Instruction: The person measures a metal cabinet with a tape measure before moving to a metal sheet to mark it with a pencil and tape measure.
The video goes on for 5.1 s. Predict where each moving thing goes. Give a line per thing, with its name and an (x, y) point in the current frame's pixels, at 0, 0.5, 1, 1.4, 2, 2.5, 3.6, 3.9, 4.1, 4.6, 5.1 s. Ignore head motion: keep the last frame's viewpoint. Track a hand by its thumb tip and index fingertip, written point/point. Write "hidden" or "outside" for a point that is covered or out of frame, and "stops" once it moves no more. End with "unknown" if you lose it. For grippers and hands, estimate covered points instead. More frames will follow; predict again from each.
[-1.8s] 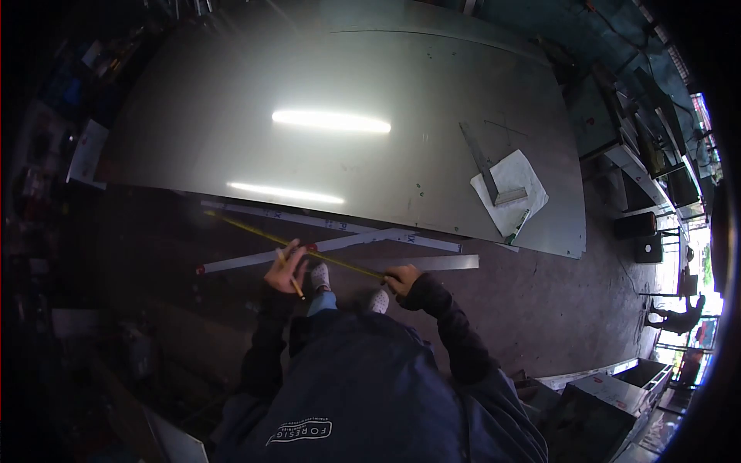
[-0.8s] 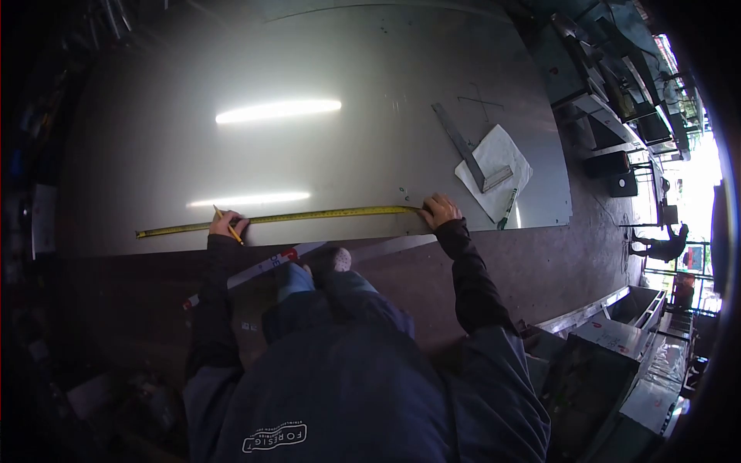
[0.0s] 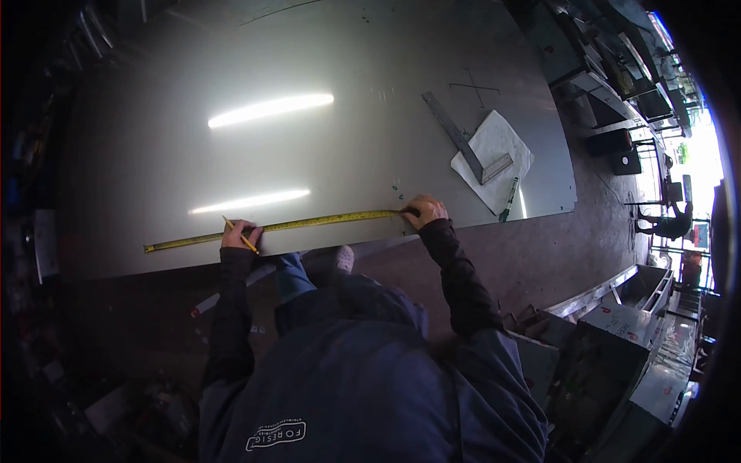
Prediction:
yellow tape measure: (284, 226) (285, 225) (283, 226) (281, 225) (276, 227) (283, 227) (251, 230) stops
yellow pencil: (242, 236) (247, 233) (246, 233) (245, 233) (245, 233) (167, 268) (166, 262) stops
left hand: (260, 229)/(250, 226) (265, 229)/(254, 226) (264, 229)/(253, 226) (265, 230)/(252, 225) (261, 227)/(251, 217) (169, 253)/(166, 249) stops

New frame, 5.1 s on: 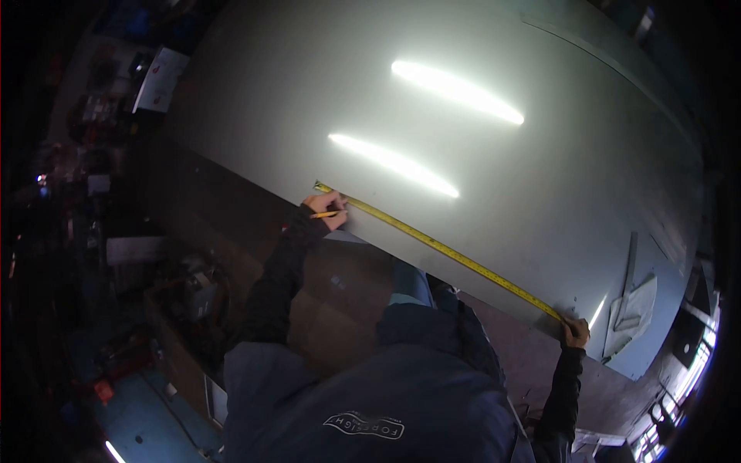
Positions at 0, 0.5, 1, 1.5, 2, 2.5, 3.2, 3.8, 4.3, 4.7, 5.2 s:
yellow tape measure: (449, 251) (473, 265) (479, 269) (479, 269) (480, 269) (476, 268) (458, 254) (444, 247) (438, 248) stops
yellow pencil: (328, 214) (318, 214) (312, 208) (311, 207) (312, 207) (317, 209) stops

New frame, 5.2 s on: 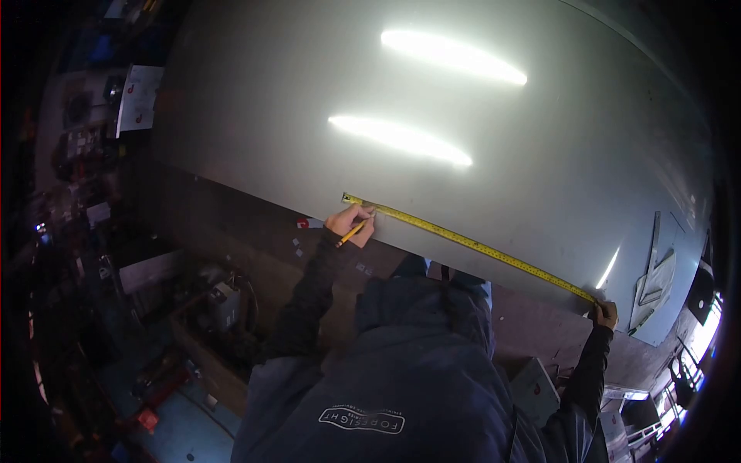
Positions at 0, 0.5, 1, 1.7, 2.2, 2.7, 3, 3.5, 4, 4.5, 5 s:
yellow tape measure: (477, 247) (481, 245) (511, 265) (575, 129) (574, 127) (566, 118) (528, 115) (539, 94) (534, 99) (528, 100) (528, 103)
yellow pencil: (354, 230) (357, 235) (362, 224) (400, 64) (403, 58) (381, 61) (412, 82) (426, 58) (418, 65) (416, 69) (416, 73)
left hand: (369, 218)/(364, 217) (371, 225)/(369, 218) (379, 214)/(380, 208) (415, 64)/(413, 59) (417, 58)/(418, 52) (402, 50)/(399, 43) (426, 69)/(422, 65) (440, 50)/(436, 46) (433, 56)/(429, 53) (430, 60)/(428, 57) (430, 63)/(428, 60)
right hand: (597, 305)/(599, 302) (597, 304)/(599, 301) (594, 306)/(596, 303) (641, 185)/(641, 182) (640, 186)/(641, 182) (642, 187)/(642, 184) stops

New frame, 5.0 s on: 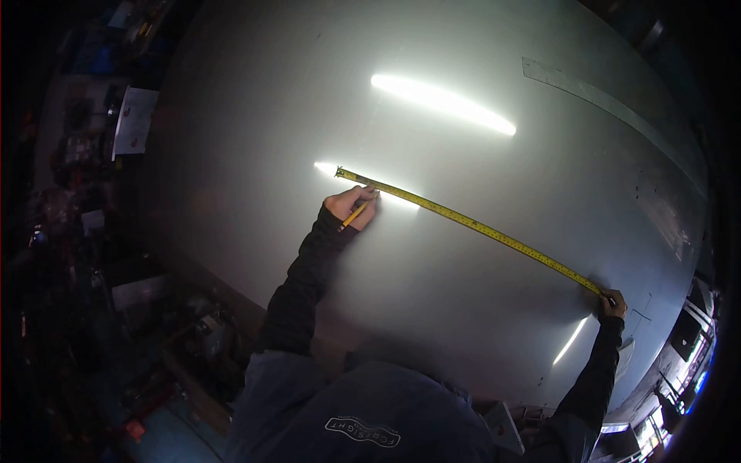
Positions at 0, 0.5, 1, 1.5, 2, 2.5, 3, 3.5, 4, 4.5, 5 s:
yellow tape measure: (479, 227) (479, 227) (478, 226) (477, 225) (475, 225) (475, 225) (479, 227) (483, 229) (523, 175) (431, 310) (370, 310)
yellow pencil: (354, 214) (350, 206) (356, 211) (347, 208) (348, 208) (348, 208) (347, 203) (334, 195) (242, 293) (270, 288) (277, 320)
left hand: (370, 200)/(369, 197) (369, 200)/(365, 198) (369, 201)/(364, 199) (364, 194)/(358, 195) (364, 195)/(359, 195) (364, 196)/(360, 195) (362, 192)/(359, 190) (357, 196)/(353, 195) (248, 272)/(251, 269) (286, 281)/(289, 276) (298, 326)/(298, 321)
right hand: (603, 297)/(605, 293) (603, 297)/(605, 293) (603, 297)/(605, 293) (604, 297)/(606, 293) (604, 297)/(605, 293) (604, 297)/(605, 294) (604, 297)/(605, 293) (602, 296)/(605, 292) (585, 308)/(588, 304) (381, 379)/(378, 376) (333, 370)/(332, 368)

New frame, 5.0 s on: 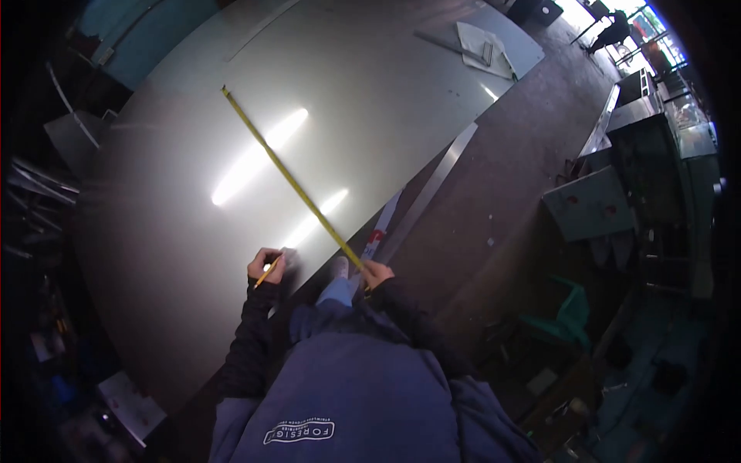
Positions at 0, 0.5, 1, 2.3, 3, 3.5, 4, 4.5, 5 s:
yellow tape measure: (299, 190) (269, 197) stops
yellow pencil: (267, 272) (280, 270) (294, 266) (298, 251) (301, 270) (303, 265) (305, 271) (265, 250) (273, 239)
left hand: (282, 256)/(279, 254) (299, 263)/(295, 260) (311, 262)/(308, 257) (315, 246)/(315, 237) (318, 263)/(313, 258) (316, 267)/(313, 260) (319, 266)/(316, 258) (283, 232)/(287, 229) (288, 227)/(290, 217)
right hand: (362, 269)/(363, 273) (342, 271)/(340, 269) (338, 267)/(335, 265) (337, 267)/(332, 267) (337, 267)/(335, 263) (336, 267)/(335, 265) (338, 266)/(336, 264) (334, 277)/(329, 273) (338, 271)/(336, 274)

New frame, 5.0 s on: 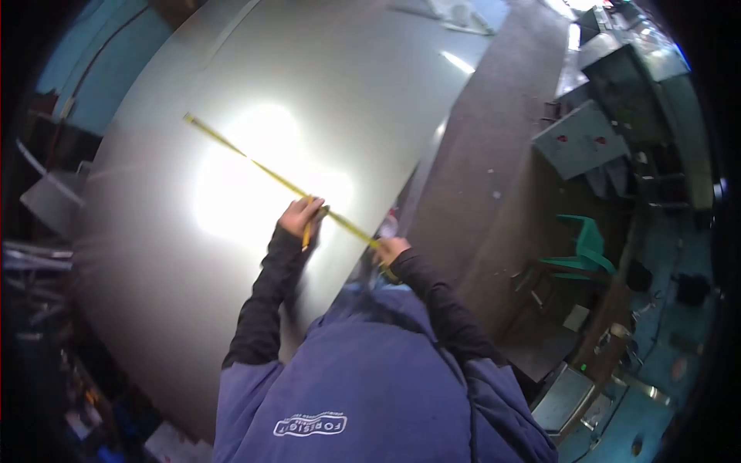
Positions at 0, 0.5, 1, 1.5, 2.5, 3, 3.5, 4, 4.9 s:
yellow tape measure: (289, 185) (285, 185) (283, 185) (281, 185) (281, 184) (281, 184) (281, 185) (282, 184) (343, 171)
yellow pencil: (308, 229) (316, 217) (314, 215) (315, 215) (315, 216) (315, 214) (316, 215) (315, 213) (286, 214)
left hand: (320, 213)/(322, 201) (328, 213)/(328, 205) (329, 213)/(326, 206) (330, 214)/(326, 206) (330, 214)/(325, 207) (331, 215)/(325, 206) (331, 214)/(325, 206) (330, 214)/(326, 206) (290, 199)/(288, 181)
right hand: (378, 249)/(376, 252) (375, 244)/(372, 245) (374, 242)/(375, 242) (375, 243)/(373, 243) (373, 243)/(373, 244) (372, 244)/(372, 243) (372, 243)/(372, 244) (372, 244)/(372, 245) (432, 242)/(429, 246)

